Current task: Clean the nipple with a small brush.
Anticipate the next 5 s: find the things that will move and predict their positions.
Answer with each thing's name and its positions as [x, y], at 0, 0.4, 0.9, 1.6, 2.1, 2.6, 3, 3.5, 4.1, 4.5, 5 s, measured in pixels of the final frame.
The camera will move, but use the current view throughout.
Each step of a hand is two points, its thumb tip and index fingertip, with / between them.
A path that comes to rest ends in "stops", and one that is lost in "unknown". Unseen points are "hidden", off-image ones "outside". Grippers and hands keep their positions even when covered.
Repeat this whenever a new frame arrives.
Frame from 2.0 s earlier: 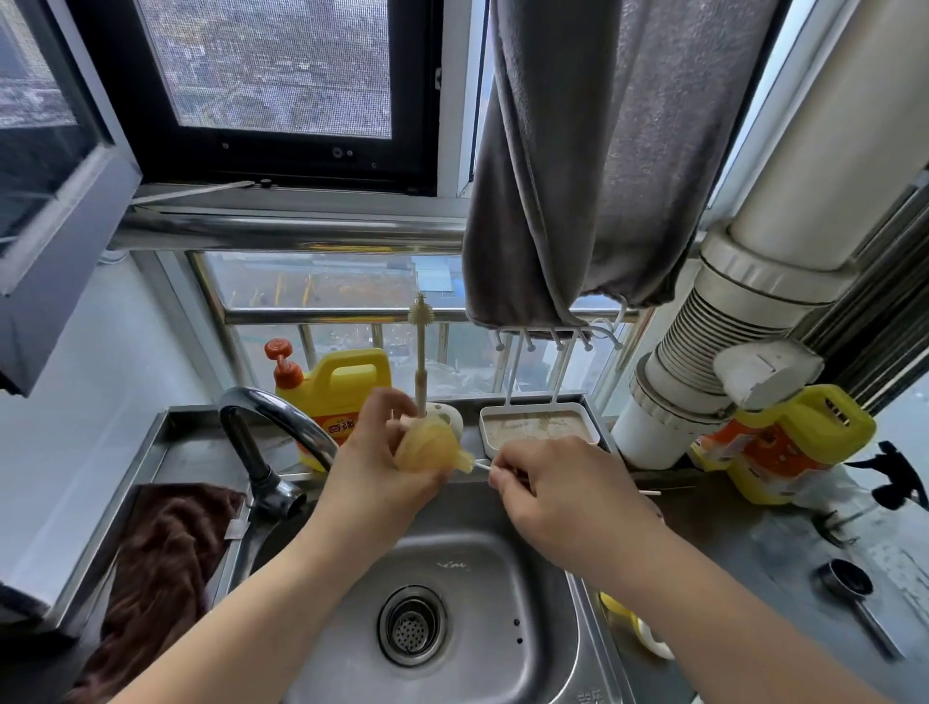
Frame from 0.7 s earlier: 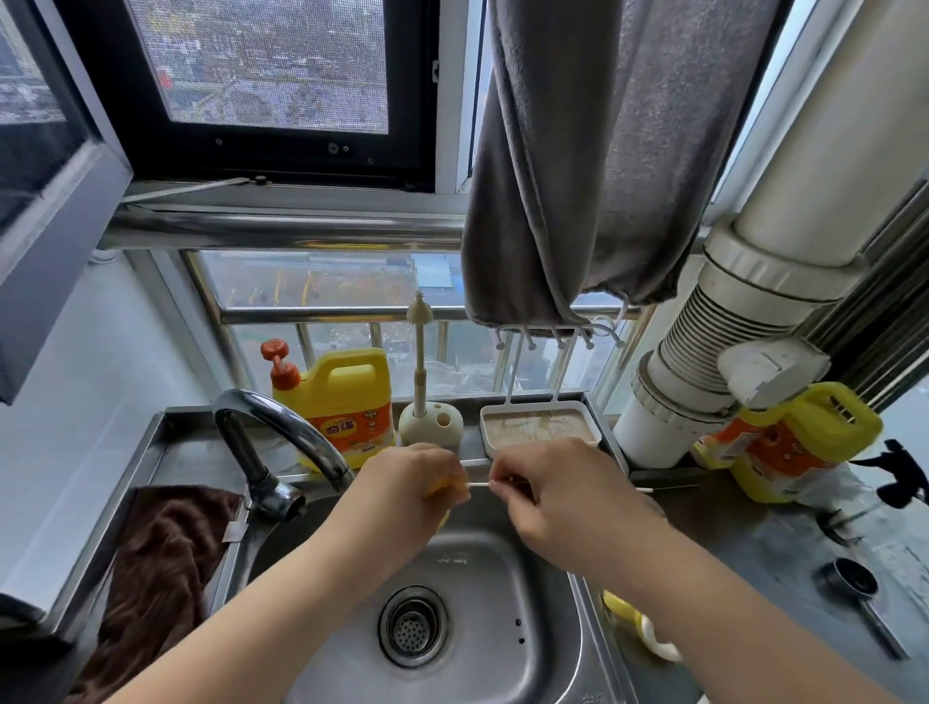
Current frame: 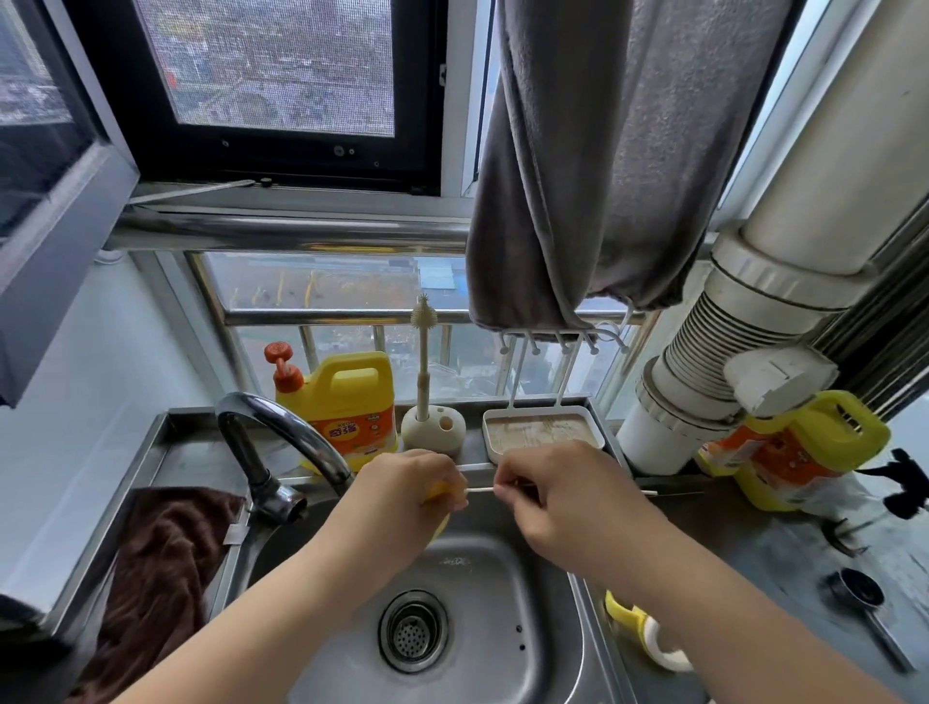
yellow silicone bottle nipple: [437, 496] [446, 494] [435, 490] [446, 495] [446, 498] [466, 498] [445, 493] [458, 500] [468, 519] [486, 551] [590, 631]
thin white straw brush: [501, 489] [503, 486] [508, 487] [491, 491] [501, 505] [499, 501] [502, 504] [515, 502] [504, 523] [565, 553] outside
left hand: [459, 491]/[470, 493] [471, 491]/[473, 485] [461, 492]/[464, 492] [471, 495]/[474, 489] [471, 502]/[472, 484] [491, 509]/[487, 494] [461, 491]/[470, 476] [464, 500]/[474, 486] [477, 519]/[493, 508] [510, 551]/[494, 506] [599, 636]/[600, 618]
right hand: [491, 476]/[487, 479] [488, 471]/[484, 471] [493, 477]/[489, 479] [489, 481]/[483, 484] [499, 494]/[494, 497] [491, 495]/[488, 495] [500, 494]/[497, 499] [513, 491]/[511, 494] [492, 511]/[491, 513] [569, 545]/[559, 550] [708, 678]/[712, 691]

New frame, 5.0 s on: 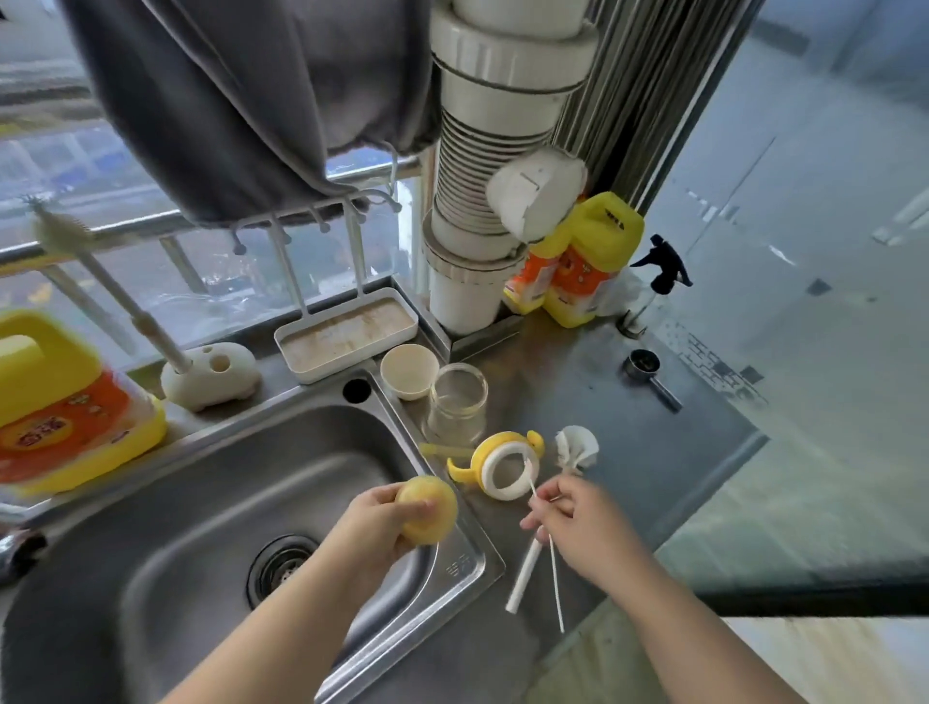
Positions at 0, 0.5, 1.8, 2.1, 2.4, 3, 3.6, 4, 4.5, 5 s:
yellow silicone bottle nipple: [427, 509] [387, 499] [135, 570] [127, 569] [121, 568] [148, 571] [144, 574] [131, 575] [130, 578] [143, 572]
thin white straw brush: [552, 544] [485, 531] [208, 567] [198, 566] [193, 568] [211, 563] [208, 564] [199, 565] [200, 567] [210, 559]
left hand: [434, 511]/[435, 492] [396, 501]/[396, 486] [45, 561]/[55, 570] [45, 536]/[39, 547] [49, 540]/[44, 547] [22, 545]/outside [42, 543]/outside [41, 542]/[1, 523] [39, 535]/[5, 517] [49, 537]/[18, 518]
right hand: [530, 500]/[533, 511] [471, 488]/[471, 496] [139, 546]/[140, 573] [136, 544]/[135, 569] [128, 543]/[129, 570] [153, 546]/[165, 565] [150, 550]/[163, 568] [138, 551]/[150, 570] [136, 551]/[148, 571] [148, 547]/[157, 568]

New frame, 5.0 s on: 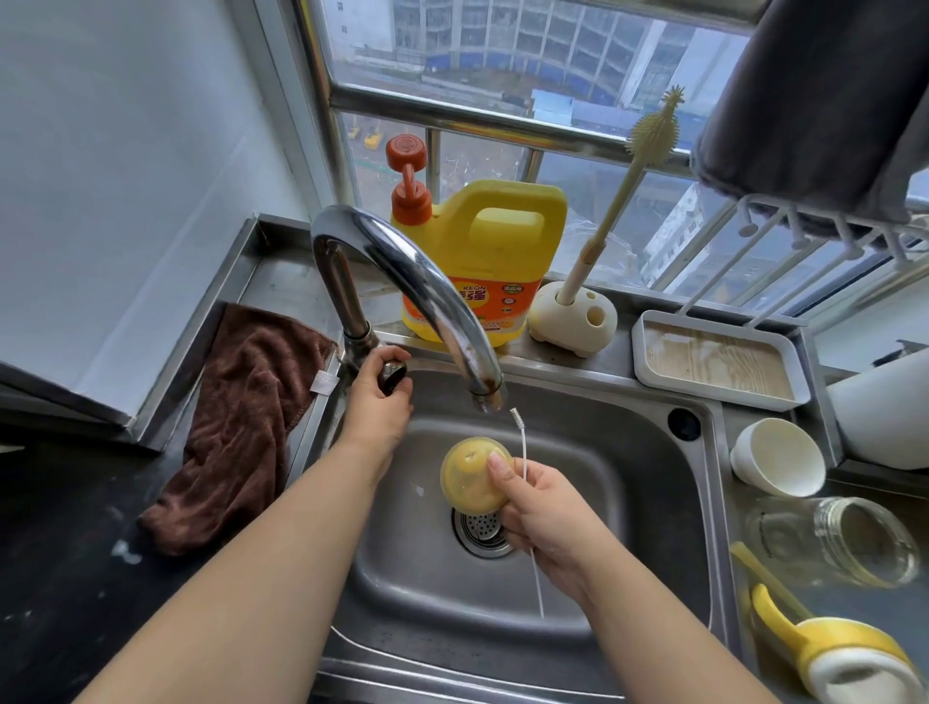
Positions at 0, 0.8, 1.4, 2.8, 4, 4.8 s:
yellow silicone bottle nipple: [475, 475] [469, 467] [471, 471] [439, 431] [458, 429] [453, 425]
thin white straw brush: [530, 512] [522, 507] [526, 512] [511, 413] [522, 415] [525, 410]
chrome faucet handle: [389, 375] [388, 372] [389, 375] [366, 364] stops
left hand: [409, 377]/[412, 353] [405, 378]/[410, 352] [403, 380]/[410, 355] [436, 424]/[430, 419] [474, 425]/[467, 422] [464, 416]/[457, 421]
right hand: [488, 457]/[486, 481] [483, 450]/[482, 472] [485, 452]/[482, 476] [511, 414]/[484, 413] [482, 416]/[505, 427] [482, 411]/[507, 427]

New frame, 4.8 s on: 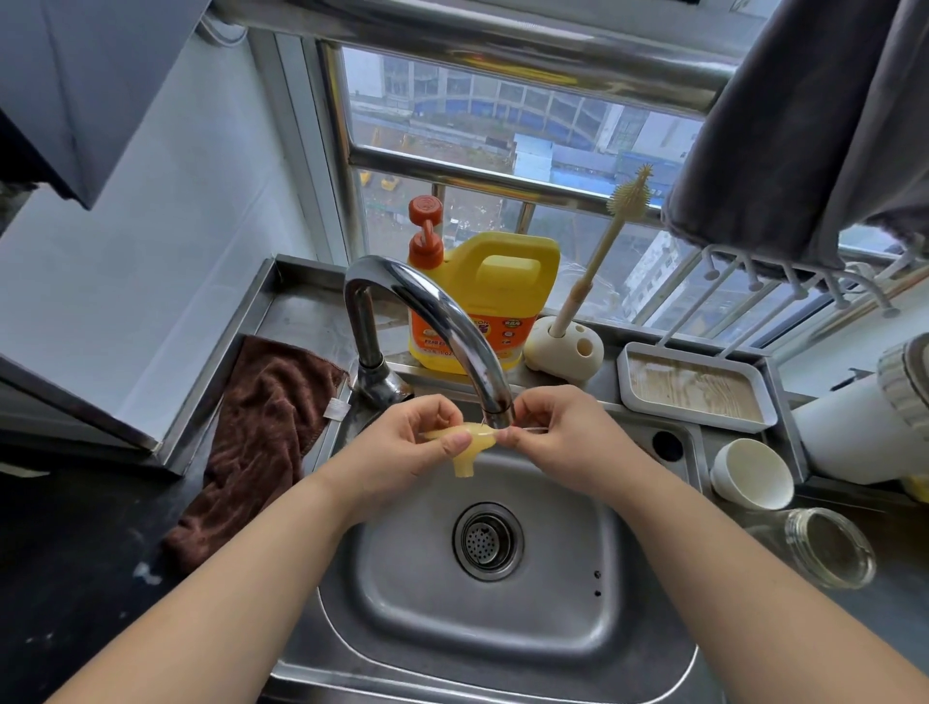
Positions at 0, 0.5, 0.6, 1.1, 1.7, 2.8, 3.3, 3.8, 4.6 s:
yellow silicone bottle nipple: [466, 443] [456, 427] [459, 430] [450, 429] [466, 438] [475, 440] [449, 430] [451, 430] [469, 442]
thin white straw brush: [528, 430] [525, 436] [527, 431] [520, 426] [512, 434] [524, 433] [513, 432] [505, 430] [516, 435]
left hand: [477, 435]/[469, 440] [483, 450]/[465, 440] [484, 452]/[464, 436] [484, 440]/[451, 440] [488, 445]/[473, 446] [493, 442]/[482, 448] [478, 430]/[462, 435] [462, 428]/[458, 423] [496, 443]/[469, 443]
right hand: [490, 432]/[513, 445] [493, 435]/[511, 446] [500, 429]/[515, 441] [484, 428]/[500, 440] [505, 433]/[516, 446] [511, 432]/[522, 444] [503, 430]/[516, 443] [496, 430]/[511, 443] [489, 435]/[506, 451]

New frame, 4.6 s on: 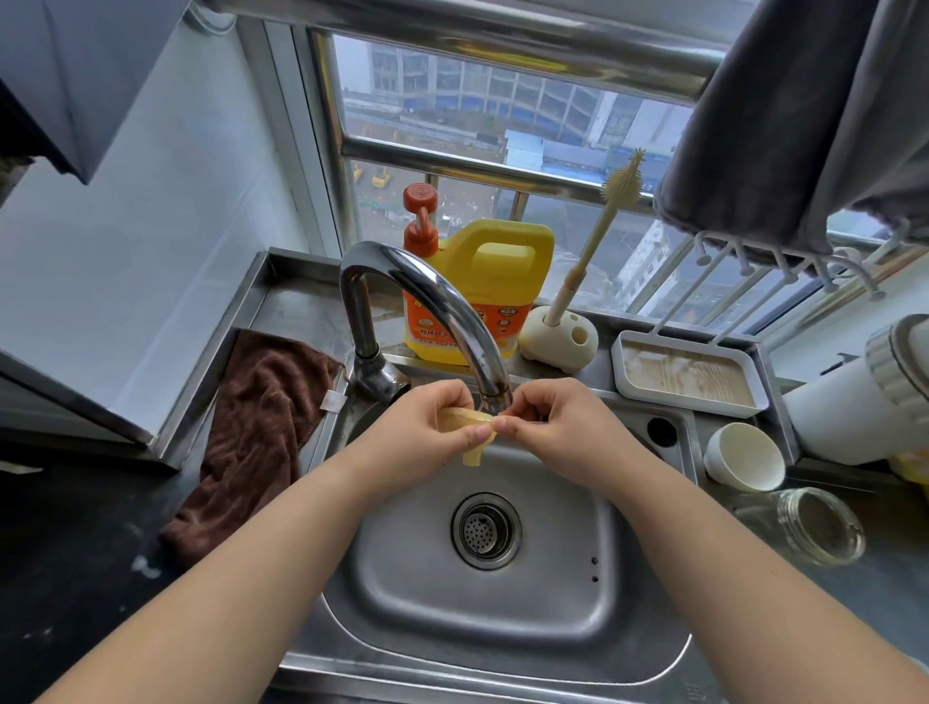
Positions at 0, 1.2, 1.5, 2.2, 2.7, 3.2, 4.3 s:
yellow silicone bottle nipple: [467, 428] [461, 431] [452, 418] [456, 419] [459, 425] [461, 454] [451, 429]
thin white straw brush: [514, 420] [500, 428] [507, 416] [505, 421] [523, 450] [505, 455] [504, 425]
left hand: [494, 429]/[467, 430] [493, 449]/[456, 423] [481, 425]/[461, 417] [438, 385]/[468, 401] [451, 410]/[458, 418] [469, 454]/[485, 432] [453, 429]/[467, 422]
right hand: [487, 421]/[505, 436] [493, 428]/[504, 439] [495, 414]/[510, 427] [505, 420]/[505, 431] [520, 443]/[509, 450] [508, 437]/[499, 441] [502, 418]/[501, 429]

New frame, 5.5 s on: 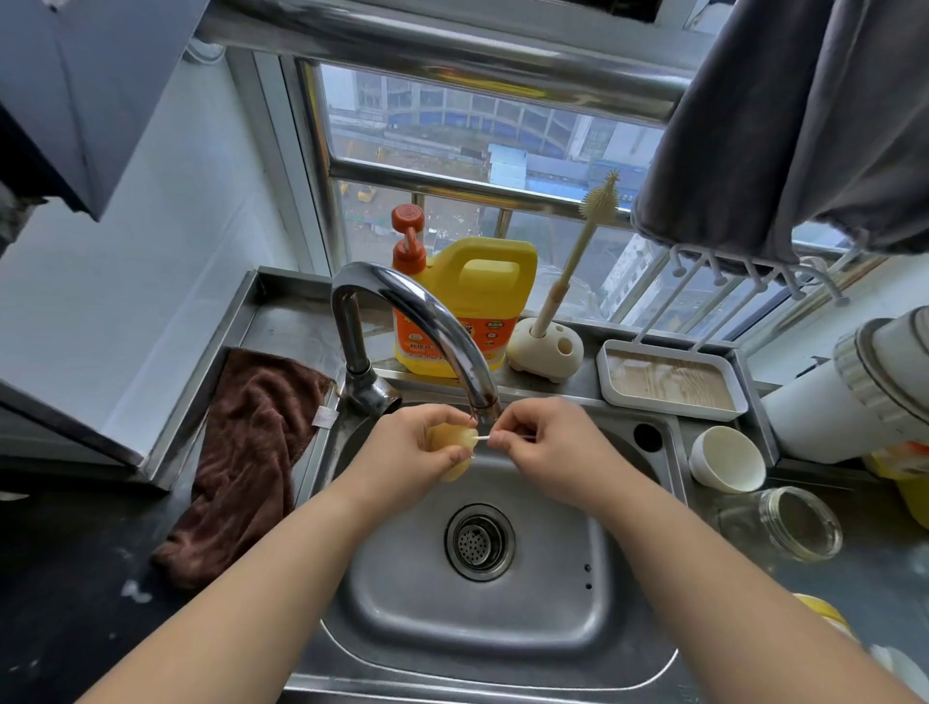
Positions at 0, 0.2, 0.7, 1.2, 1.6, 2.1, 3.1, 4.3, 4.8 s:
yellow silicone bottle nipple: [453, 446] [453, 449] [448, 454] [462, 475] [550, 534] [715, 637] [662, 598] [454, 478] [454, 434]
thin white straw brush: [493, 437] [500, 440] [539, 464] [588, 562] [672, 635] outside outside hidden hidden
white sponge bottle brush: [900, 669] [900, 669] [900, 669] [900, 669] [900, 669] [900, 669] outside [501, 471] [513, 438]
left hand: [468, 450]/[476, 427] [472, 447]/[478, 424] [465, 464]/[444, 417] [466, 487]/[469, 462] [555, 549]/[561, 524] [712, 630]/[711, 610] [655, 592]/[669, 578] [471, 483]/[470, 470] [474, 443]/[476, 422]
right hand: [486, 435]/[488, 447] [495, 434]/[499, 448] [541, 465]/[529, 472] [573, 528]/[565, 535] [670, 588]/[667, 596] outside outside [497, 482]/[475, 437] [514, 444]/[487, 399]

